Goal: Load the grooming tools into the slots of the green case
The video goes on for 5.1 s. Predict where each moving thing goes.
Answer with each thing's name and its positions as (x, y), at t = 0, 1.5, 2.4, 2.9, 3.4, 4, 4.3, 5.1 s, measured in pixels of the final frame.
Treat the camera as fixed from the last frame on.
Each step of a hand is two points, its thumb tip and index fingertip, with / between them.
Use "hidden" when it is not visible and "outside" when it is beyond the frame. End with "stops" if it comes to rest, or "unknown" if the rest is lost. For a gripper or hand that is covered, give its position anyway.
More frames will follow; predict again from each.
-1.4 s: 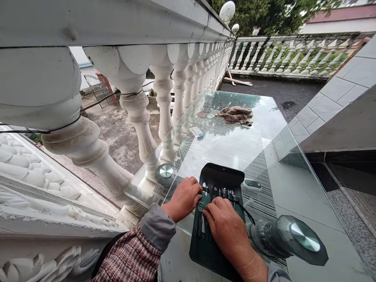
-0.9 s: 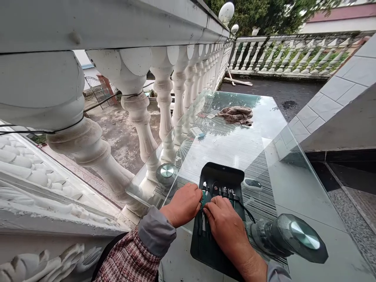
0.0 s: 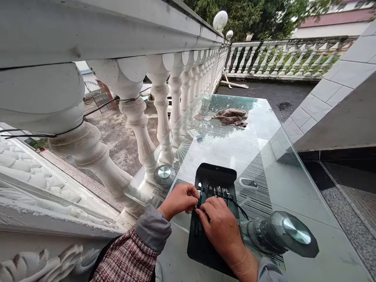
small green-handled scissors: (199, 201) hidden (246, 205) stops
left hand: (195, 204)/(198, 201) (199, 200)/(194, 194) (196, 197)/(195, 200) (194, 199)/(195, 205) (195, 196)/(193, 200) (197, 203)/(193, 196) stops
right hand: (199, 208)/(203, 216) (232, 212)/(232, 212) (211, 205)/(208, 195) (211, 204)/(209, 194) (211, 204)/(208, 194) (206, 190)/(198, 179) stops

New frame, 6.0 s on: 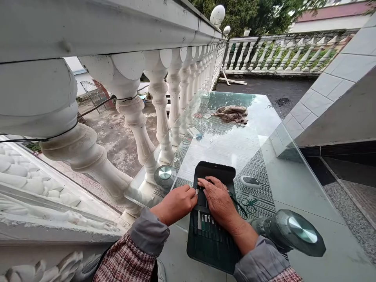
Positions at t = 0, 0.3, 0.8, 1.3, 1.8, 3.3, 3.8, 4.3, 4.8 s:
silver-tipped nail clipper: (197, 191) (197, 192) (197, 194) (204, 219) hidden (220, 235) (221, 233) stops
left hand: (192, 200)/(194, 201) (195, 204)/(193, 207) (196, 204)/(192, 200) (194, 221)/(196, 218) (209, 245)/(214, 237) (217, 252)/(220, 243) (223, 243)/(217, 239) (217, 235)/(216, 210) (215, 233)/(217, 208)
right hand: (208, 190)/(198, 179) (208, 191)/(199, 180) (207, 193)/(199, 183) (213, 212)/(201, 201) (219, 219)/(206, 210) (220, 217)/(208, 204) (219, 217)/(210, 203) (228, 212)/(221, 198) (231, 212)/(225, 198)

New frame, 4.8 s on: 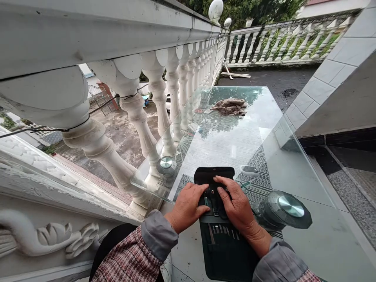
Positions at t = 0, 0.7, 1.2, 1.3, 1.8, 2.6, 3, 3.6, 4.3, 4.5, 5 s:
green manicure case: (222, 221) (222, 221) (222, 221) (222, 221) (222, 221) (222, 221) (222, 221) (219, 211) (221, 211) stops
small green-handled scissors: (246, 185) (251, 183) (259, 205) (261, 210) (272, 238) hidden hidden (206, 196) (207, 193) (207, 198) (207, 198)
left hand: (209, 209)/(210, 187) (212, 206)/(212, 186) (211, 215)/(211, 184) (208, 218)/(211, 184) (207, 213)/(208, 181) (204, 212)/(205, 184) (205, 212)/(203, 181) (203, 208)/(202, 183) (200, 212)/(203, 183) (204, 216)/(204, 186) (206, 213)/(205, 186)
right hand: (221, 189)/(216, 178) (262, 188)/(255, 178) (268, 203)/(263, 195) (272, 212)/(269, 201) (271, 262)/(266, 232) (286, 246)/(277, 232) (220, 225)/(207, 215) (206, 214)/(199, 210) (204, 202)/(200, 205) (214, 198)/(209, 193) (233, 196)/(229, 191)

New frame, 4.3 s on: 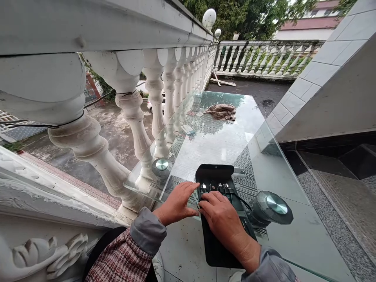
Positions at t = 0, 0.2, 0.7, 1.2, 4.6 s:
left hand: (199, 215)/(202, 186) (203, 218)/(203, 189) (204, 215)/(204, 188) (206, 211)/(205, 186) (219, 203)/(221, 200)
right hand: (203, 205)/(200, 208) (215, 201)/(209, 196) (231, 198)/(226, 193) (230, 198)/(225, 196) outside/(359, 247)

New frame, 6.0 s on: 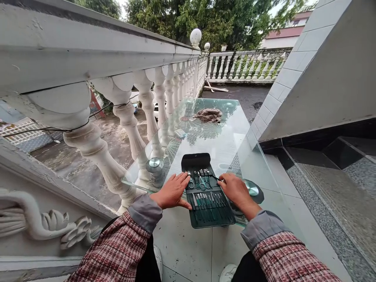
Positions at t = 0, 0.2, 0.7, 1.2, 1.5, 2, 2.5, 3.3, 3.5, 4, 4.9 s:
dark cuticle nipper: (215, 178) (216, 178) (220, 180) (242, 180) (239, 178) stops
large dark nail clipper: (206, 175) (206, 175) (206, 175) (206, 175) (206, 175) (205, 174) (205, 168) (227, 161) (227, 171) hidden hidden
small dark nail clipper: (202, 174) (202, 174) (202, 174) (202, 174) (202, 174) (202, 174) (202, 174) (202, 174) (202, 174) (202, 174) (224, 161)
left hand: (192, 209)/(192, 178) (192, 209)/(192, 179) (192, 209)/(190, 181) (192, 211)/(189, 181) (192, 210)/(189, 181) (192, 210)/(188, 180) (192, 210)/(188, 180) (190, 210)/(188, 180) (190, 210)/(189, 179) (194, 201)/(191, 179) unknown
right hand: (220, 181)/(220, 180) (220, 181)/(219, 180) (225, 182)/(222, 184) (250, 188)/(247, 189) (243, 182)/(243, 180) (210, 179)/(205, 180) (207, 168)/(206, 165) (234, 156)/(235, 156) (229, 166)/(229, 168) (219, 166)/(216, 167) (227, 155)/(227, 154)

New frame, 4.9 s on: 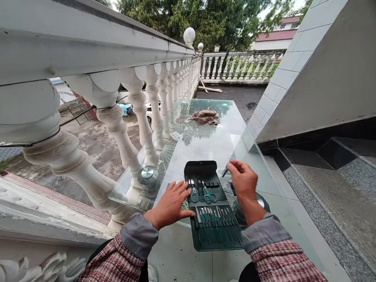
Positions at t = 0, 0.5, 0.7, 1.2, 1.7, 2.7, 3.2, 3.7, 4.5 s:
green-handled cuticle scissors: (209, 195) (209, 195) (209, 195) (208, 196) (207, 196) (206, 196) (208, 196) (209, 195) (244, 198)
small dark nail clipper: (226, 171) (233, 191) (232, 190) (230, 188) (227, 186) stops
right hand: (229, 165)/(229, 163) (231, 181)/(229, 180) (227, 183)/(224, 182) (212, 196)/(214, 199) (214, 194)/(215, 200) (210, 193)/(214, 197) (215, 196)/(215, 201) (215, 198)/(217, 202) (249, 202)/(252, 211)

